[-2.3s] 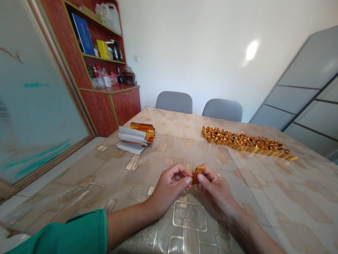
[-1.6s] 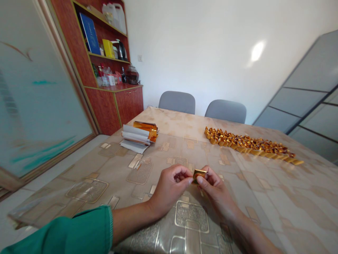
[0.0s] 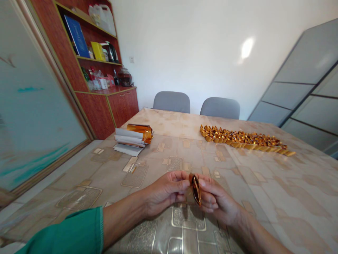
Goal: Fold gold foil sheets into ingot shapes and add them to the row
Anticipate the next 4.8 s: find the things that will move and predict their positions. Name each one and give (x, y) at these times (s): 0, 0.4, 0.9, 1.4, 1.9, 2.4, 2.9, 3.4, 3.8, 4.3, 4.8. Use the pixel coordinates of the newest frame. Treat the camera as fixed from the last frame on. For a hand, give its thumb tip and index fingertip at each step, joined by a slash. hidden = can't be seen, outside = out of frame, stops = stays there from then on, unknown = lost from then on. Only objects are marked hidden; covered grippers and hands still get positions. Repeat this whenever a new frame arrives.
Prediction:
gold foil ingot: (196, 189) (190, 184) (194, 189) (189, 184) (190, 188) (189, 185) (188, 185) (188, 185) (191, 171) (187, 182) (186, 189)
left hand: (192, 184)/(192, 184) (191, 180)/(188, 184) (190, 184)/(184, 186) (187, 180)/(186, 173) (188, 181)/(187, 178) (194, 185)/(184, 179) (192, 179)/(184, 178) (192, 188)/(186, 181) (185, 172)/(187, 168) (190, 182)/(191, 174) (191, 186)/(191, 179)
right hand: (200, 181)/(196, 187) (200, 180)/(194, 185) (199, 183)/(196, 186) (197, 178)/(192, 184) (197, 181)/(196, 186) (195, 180)/(194, 187) (194, 180)/(193, 187) (193, 181)/(191, 186) (199, 175)/(194, 175) (199, 176)/(193, 182) (192, 185)/(185, 184)

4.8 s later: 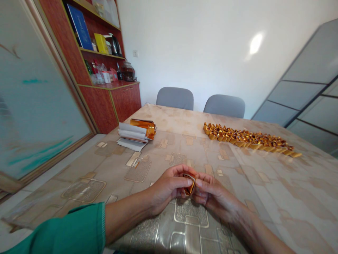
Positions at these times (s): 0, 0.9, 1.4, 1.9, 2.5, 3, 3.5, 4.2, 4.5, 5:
gold foil ingot: (190, 186) (190, 180) (190, 180) (187, 183) (190, 179) (190, 181) (190, 171) (192, 173) (193, 174) (220, 162)
left hand: (196, 184)/(195, 177) (193, 176)/(193, 174) (192, 175)/(192, 173) (190, 185)/(191, 175) (190, 178)/(188, 172) (189, 178)/(189, 173) (187, 173)/(184, 165) (188, 175)/(184, 167) (189, 175)/(185, 167) (185, 169)/(184, 165)
right hand: (196, 182)/(189, 181) (197, 179)/(190, 178) (196, 179)/(190, 178) (192, 181)/(189, 182) (198, 178)/(191, 181) (196, 178)/(191, 181) (191, 186)/(192, 171) (191, 183)/(190, 176) (191, 183)/(190, 175) (223, 166)/(221, 163)

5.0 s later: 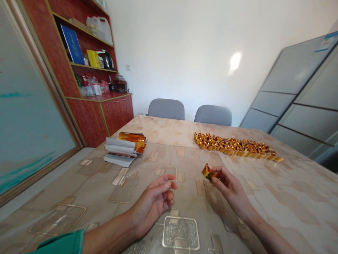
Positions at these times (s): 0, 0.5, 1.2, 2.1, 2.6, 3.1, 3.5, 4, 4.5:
gold foil ingot: (209, 173) (223, 167) (230, 161) (283, 163) (281, 161) hidden hidden hidden hidden
gold foil sheet with white back: hidden hidden hidden hidden hidden hidden hidden (124, 144) (120, 135)
left hand: (174, 184)/(174, 179) (173, 186)/(173, 182) (171, 186)/(171, 182) (167, 184)/(166, 178) (168, 182)/(167, 177) (148, 150)/(153, 144) (116, 139)/(122, 142) (118, 143)/(120, 144) (115, 134)/(118, 134)
right hand: (212, 178)/(211, 174) (225, 172)/(222, 170) (234, 164)/(230, 161) (288, 164)/(288, 170) (284, 163)/(286, 162) (244, 160)/(242, 158) (207, 167)/(205, 166) (196, 172)/(194, 173) (198, 173)/(196, 171)

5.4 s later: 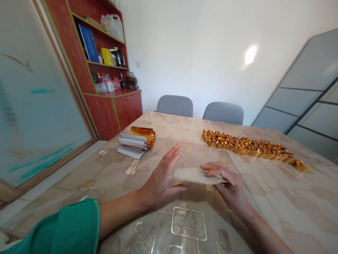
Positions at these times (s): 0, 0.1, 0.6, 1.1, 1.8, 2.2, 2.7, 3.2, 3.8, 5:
gold foil sheet with white back: (196, 176) (196, 185) (196, 195) (199, 192) (195, 191) stops
left hand: (186, 187)/(184, 155) (186, 192)/(190, 173) (182, 203)/(183, 203) (185, 191)/(189, 185) (180, 192)/(186, 190) (194, 235)/(200, 199) (186, 238)/(201, 196) (185, 241)/(200, 201) (187, 240)/(199, 199) (169, 225)/(184, 196)
right hand: (209, 180)/(206, 178) (207, 195)/(202, 191) (217, 213)/(208, 210) (209, 190)/(212, 197) (208, 190)/(212, 196) (208, 189)/(212, 196) (209, 188)/(211, 196) (209, 189)/(212, 197) (201, 208)/(196, 196) (210, 221)/(206, 204)

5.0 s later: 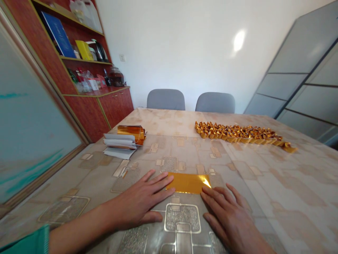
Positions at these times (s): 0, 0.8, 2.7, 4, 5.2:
gold foil sheet with white back: (188, 183) (189, 182) (187, 190) (196, 202) (194, 202)
left hand: (163, 223)/(177, 191) (192, 230)/(193, 196) (180, 200)/(179, 201) (175, 205)/(173, 206) (173, 202)/(169, 204)
right hand: (205, 212)/(200, 196) (206, 205)/(199, 196) (201, 217)/(192, 197) (183, 208)/(185, 220) (182, 204)/(190, 216)

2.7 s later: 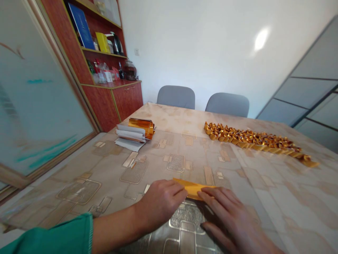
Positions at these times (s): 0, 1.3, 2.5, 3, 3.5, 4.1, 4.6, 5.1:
gold foil sheet with white back: (193, 190) (202, 204) (200, 203) (200, 202) (200, 202) (199, 202) stops
left hand: (186, 199)/(184, 199) (181, 203)/(178, 203) (179, 200)/(175, 201) (178, 198)/(177, 195) (179, 228)/(188, 212) (167, 224)/(177, 206) outside/(194, 217) (185, 236)/(188, 214)
right hand: (205, 219)/(199, 197) (189, 207)/(190, 219) (188, 203)/(195, 216) (190, 207)/(192, 209) (194, 207)/(191, 209) (196, 213)/(189, 206) (197, 211)/(191, 209) (194, 213)/(187, 204)

